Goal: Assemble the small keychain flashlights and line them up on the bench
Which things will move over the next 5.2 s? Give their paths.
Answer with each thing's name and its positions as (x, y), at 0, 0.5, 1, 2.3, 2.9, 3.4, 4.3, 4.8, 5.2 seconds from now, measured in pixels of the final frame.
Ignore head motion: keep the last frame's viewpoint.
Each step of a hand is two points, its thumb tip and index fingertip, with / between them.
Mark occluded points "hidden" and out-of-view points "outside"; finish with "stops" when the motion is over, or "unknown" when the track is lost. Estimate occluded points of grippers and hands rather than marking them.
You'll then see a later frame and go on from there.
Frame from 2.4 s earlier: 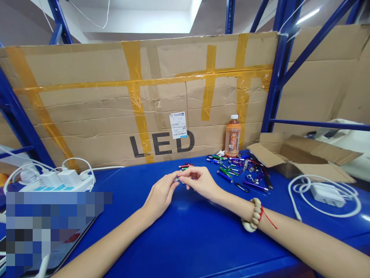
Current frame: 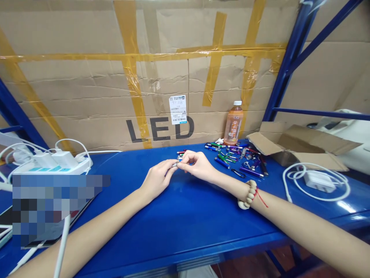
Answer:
right hand: (176, 165)/(182, 169) (176, 163)/(180, 163) (179, 164)/(177, 162) (178, 167)/(178, 167) (178, 167)/(177, 166) (179, 167)/(177, 166) stops

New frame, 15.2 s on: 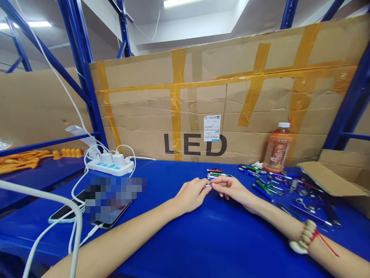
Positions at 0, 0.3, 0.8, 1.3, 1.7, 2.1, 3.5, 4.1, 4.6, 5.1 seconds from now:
left hand: (211, 187)/(210, 189) (210, 187)/(211, 188) (210, 186)/(211, 187) (210, 187)/(212, 190) (211, 190)/(213, 192) (210, 189)/(211, 193) (211, 187)/(216, 185) (208, 183)/(211, 184) (209, 185)/(212, 187) (212, 189)/(213, 190)
right hand: (211, 185)/(208, 184) (210, 185)/(210, 185) (211, 187)/(208, 186) (212, 189)/(211, 189) (213, 189)/(216, 193) (210, 190)/(216, 195) (210, 184)/(217, 191) (210, 184)/(210, 184) (213, 184)/(209, 180) (214, 188)/(215, 190)

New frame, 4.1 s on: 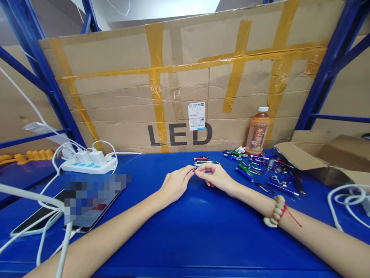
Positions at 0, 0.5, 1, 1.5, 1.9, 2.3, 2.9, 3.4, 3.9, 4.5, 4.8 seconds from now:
small keychain flashlight with metal ring: (193, 171) (195, 171) (195, 173) (198, 179) (197, 178) (195, 176) stops
left hand: (193, 172)/(196, 172) (194, 173)/(197, 175) (196, 177)/(198, 178) (196, 181)/(200, 183) (195, 180)/(199, 180) (195, 177)/(198, 175) (195, 176)/(202, 171) (193, 175)/(199, 174) (193, 176)/(199, 174) (194, 176)/(198, 174) (193, 175)/(196, 175)
right hand: (194, 172)/(196, 173) (197, 172)/(194, 169) (198, 176)/(200, 178) (197, 183)/(203, 184) (195, 181)/(205, 182) (195, 175)/(202, 179) (196, 172)/(202, 179) (195, 171)/(197, 181) (194, 175)/(198, 189) (193, 186)/(195, 188) (194, 184)/(196, 180)

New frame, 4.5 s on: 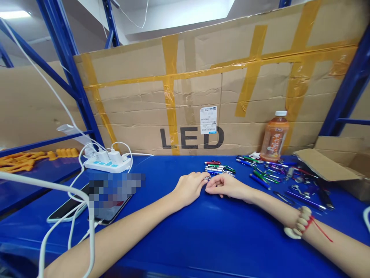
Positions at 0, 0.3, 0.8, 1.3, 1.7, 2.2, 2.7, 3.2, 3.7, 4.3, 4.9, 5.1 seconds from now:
left hand: (206, 180)/(210, 177) (205, 179)/(208, 179) (203, 179)/(204, 181) (205, 181)/(206, 183) (206, 181)/(211, 180) (207, 178)/(212, 177) (207, 184)/(210, 188) (207, 183)/(210, 185) (207, 181)/(211, 182) (207, 180)/(213, 176) (205, 177)/(209, 176) (205, 177)/(210, 176)
right hand: (206, 190)/(207, 192) (206, 188)/(208, 184) (207, 181)/(203, 177) (208, 182)/(208, 183) (211, 179)/(211, 183) (210, 177)/(211, 181) (210, 185)/(214, 187) (206, 184)/(214, 186) (206, 179)/(212, 185) (207, 176)/(214, 182) (207, 175)/(206, 173) (208, 177)/(207, 176)

